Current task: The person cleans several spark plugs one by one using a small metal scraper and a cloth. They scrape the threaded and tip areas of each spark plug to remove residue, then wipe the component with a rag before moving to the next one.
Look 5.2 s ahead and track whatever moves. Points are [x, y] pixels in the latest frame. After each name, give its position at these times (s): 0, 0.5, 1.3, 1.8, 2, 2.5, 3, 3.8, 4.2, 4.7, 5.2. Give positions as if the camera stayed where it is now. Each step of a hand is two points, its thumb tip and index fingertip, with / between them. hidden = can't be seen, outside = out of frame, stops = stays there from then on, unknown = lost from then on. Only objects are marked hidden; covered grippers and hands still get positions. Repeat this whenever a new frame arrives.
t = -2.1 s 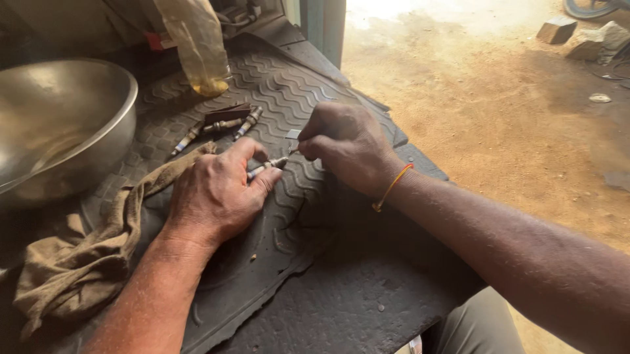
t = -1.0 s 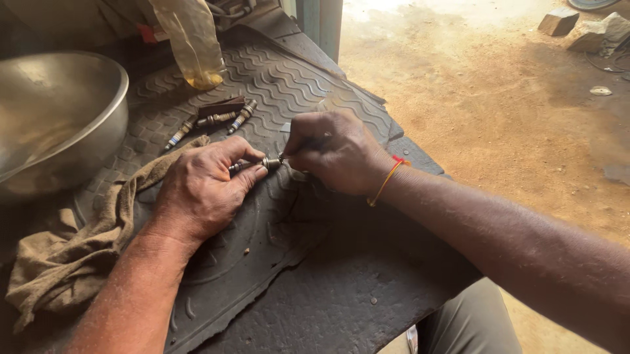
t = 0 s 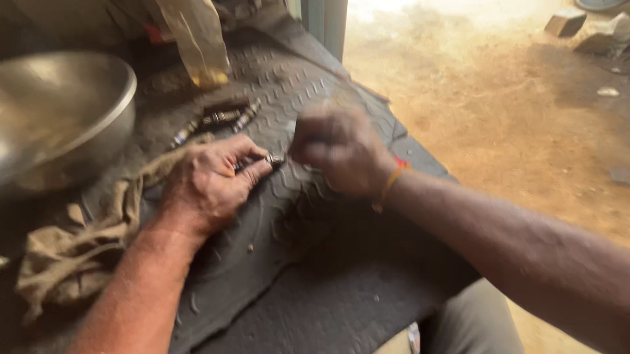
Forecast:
pen-shaped metal scraper: [310, 146] [309, 140] [307, 144] [300, 151] [301, 138] [290, 143] [302, 148] [301, 143] [310, 140] [310, 142] [300, 166]
left hand: [272, 165]/[266, 151] [266, 169]/[260, 159] [267, 163]/[262, 158] [265, 163]/[259, 164] [264, 161]/[259, 153] [262, 161]/[260, 157] [259, 157]/[254, 163] [263, 167]/[264, 161] [265, 166]/[264, 162] [266, 166]/[267, 163] [264, 165]/[261, 166]
right hand: [298, 163]/[295, 159] [297, 153]/[297, 149] [295, 168]/[297, 163] [304, 152]/[295, 151] [311, 130]/[308, 130] [301, 140]/[299, 139] [296, 155]/[295, 154] [293, 152]/[294, 147] [297, 151]/[295, 149] [291, 153]/[294, 147] [293, 175]/[290, 171]

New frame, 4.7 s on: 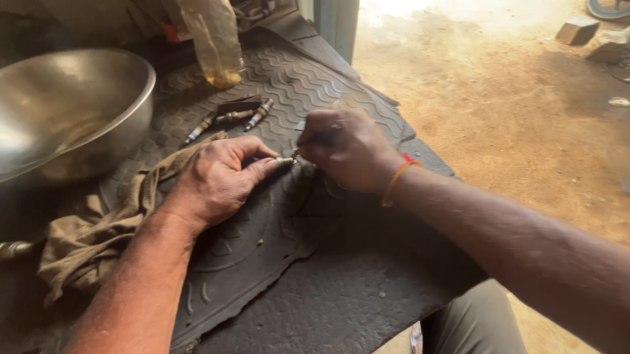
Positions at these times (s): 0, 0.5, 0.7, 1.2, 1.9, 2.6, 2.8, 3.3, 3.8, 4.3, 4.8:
pen-shaped metal scraper: [319, 140] [310, 163] [309, 145] [312, 147] [295, 148] [320, 137] [321, 137] [322, 144] [324, 140] stops
brown cloth rag: [106, 231] [106, 231] [106, 231] [106, 231] [106, 231] [106, 231] [106, 231] [106, 231] [135, 193] [199, 186] [212, 165]
left hand: [276, 162]/[277, 160] [274, 161]/[271, 162] [272, 158]/[269, 161] [269, 159]/[265, 163] [272, 160]/[268, 161] [276, 158]/[257, 166] [274, 152]/[257, 170] [273, 153]/[253, 176] [141, 230]/[117, 200] [198, 167]/[200, 170] [247, 184]/[256, 167]
right hand: [301, 150]/[303, 145] [302, 171]/[299, 167] [304, 152]/[300, 148] [303, 154]/[298, 148] [303, 138]/[305, 140] [296, 148]/[300, 151] stops

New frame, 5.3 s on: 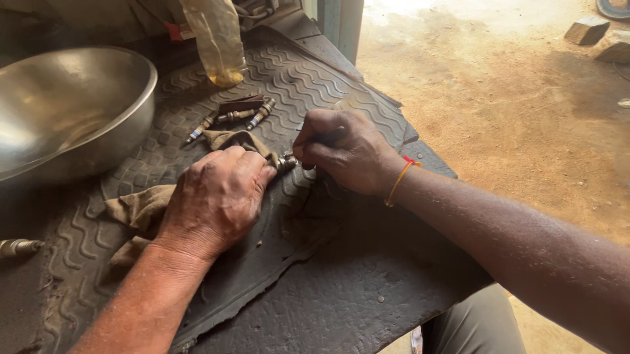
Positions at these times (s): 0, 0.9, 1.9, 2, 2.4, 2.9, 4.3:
spark plug: [281, 164] [280, 165] [272, 171] [276, 167] [275, 167] [273, 163] [261, 158]
pen-shaped metal scraper: [325, 139] [327, 154] [323, 164] [324, 150] [323, 175] [324, 163] [303, 150]
brown cloth rag: [167, 202] [170, 206] [156, 212] [162, 208] [158, 209] [155, 204] [185, 187]
left hand: [270, 167]/[255, 172] [272, 158]/[259, 171] [263, 157]/[254, 177] [264, 156]/[255, 175] [263, 154]/[249, 176] [262, 153]/[249, 172] [239, 149]/[249, 157]
right hand: [300, 154]/[301, 153] [300, 173]/[303, 166] [304, 176]/[309, 171] [304, 163]/[308, 152] [304, 182]/[307, 175] [305, 176]/[310, 167] [288, 167]/[280, 141]

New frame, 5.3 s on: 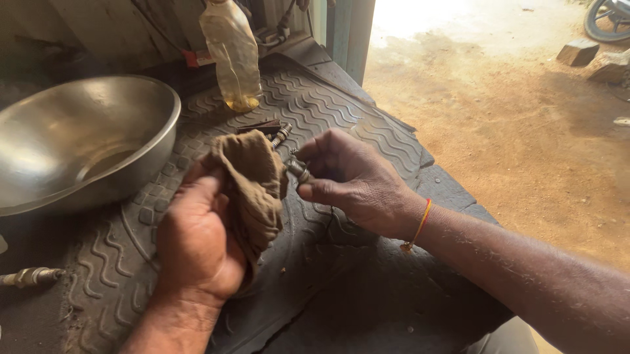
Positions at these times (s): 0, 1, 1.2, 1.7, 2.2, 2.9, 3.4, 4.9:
spark plug: [298, 171] [280, 178] [275, 189] [272, 187] [270, 189] [277, 173] [286, 182] [281, 178]
brown cloth rag: [251, 192] [266, 219] [265, 224] [265, 222] [264, 227] [271, 235] [270, 238] [262, 240]
left hand: [212, 168]/[235, 142] [261, 180]/[261, 178] [253, 177]/[265, 179] [252, 180]/[254, 180] [251, 182]/[253, 183] [262, 190]/[272, 173] [275, 198]/[276, 185] [262, 183]/[250, 177]
right hand: [301, 186]/[296, 157] [283, 176]/[289, 200] [276, 198]/[289, 191] [280, 186]/[291, 200] [277, 183]/[281, 203] [270, 201]/[261, 184] [279, 205]/[273, 193] [285, 184]/[254, 174]

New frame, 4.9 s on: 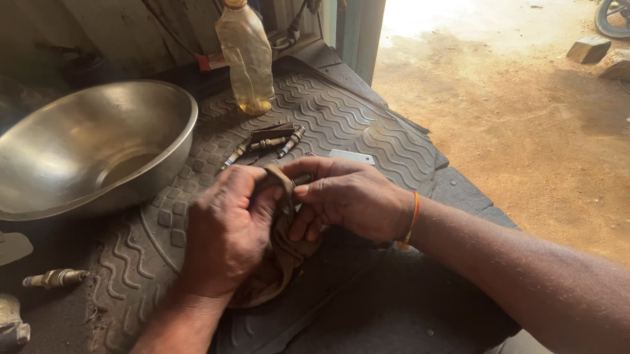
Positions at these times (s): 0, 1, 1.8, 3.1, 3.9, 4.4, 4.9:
spark plug: [299, 181] [296, 191] [283, 165] [269, 176] [279, 194] stops
brown cloth rag: [281, 241] [286, 239] [225, 219] [202, 215] stops
flat metal blade: [351, 156] [351, 156] [351, 156] [351, 156] [346, 154] [336, 145] [305, 184]
left hand: [281, 186]/[269, 179] [278, 188]/[273, 196] [182, 145]/[178, 161] [263, 181]/[272, 167] [277, 189]/[275, 178] stops
right hand: [304, 186]/[271, 176] [295, 174]/[305, 206] [301, 178]/[305, 179] [286, 193]/[281, 207] [350, 155]/[352, 143] [341, 149]/[342, 131] [307, 187]/[306, 176]

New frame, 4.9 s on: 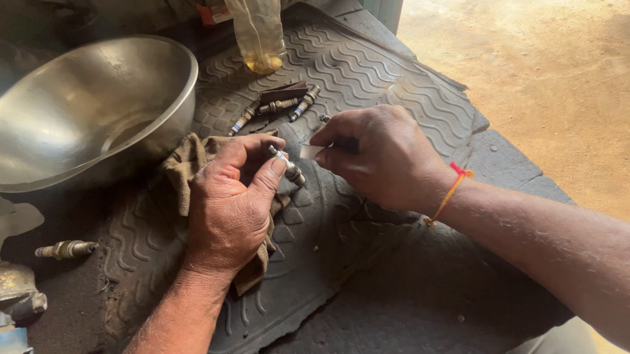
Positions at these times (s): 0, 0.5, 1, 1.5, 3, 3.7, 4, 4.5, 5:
flat metal blade: [315, 152] [311, 161] [313, 156] [312, 158] [309, 161] [315, 137] [302, 186] [319, 154] [307, 165]
left hand: [283, 160]/[282, 146] [284, 160]/[280, 145] [288, 161]/[280, 152] [289, 160]/[281, 152] [288, 151]/[276, 164] [286, 146]/[270, 169] [281, 144]/[268, 166] [285, 147]/[271, 166] [285, 148]/[271, 167]
right hand: [318, 158]/[317, 145] [313, 165]/[315, 153] [312, 161]/[316, 151] [312, 162]/[312, 153] [313, 164]/[314, 154] [321, 141]/[318, 133] [303, 192]/[307, 181] [324, 157]/[327, 146] [313, 167]/[309, 160]

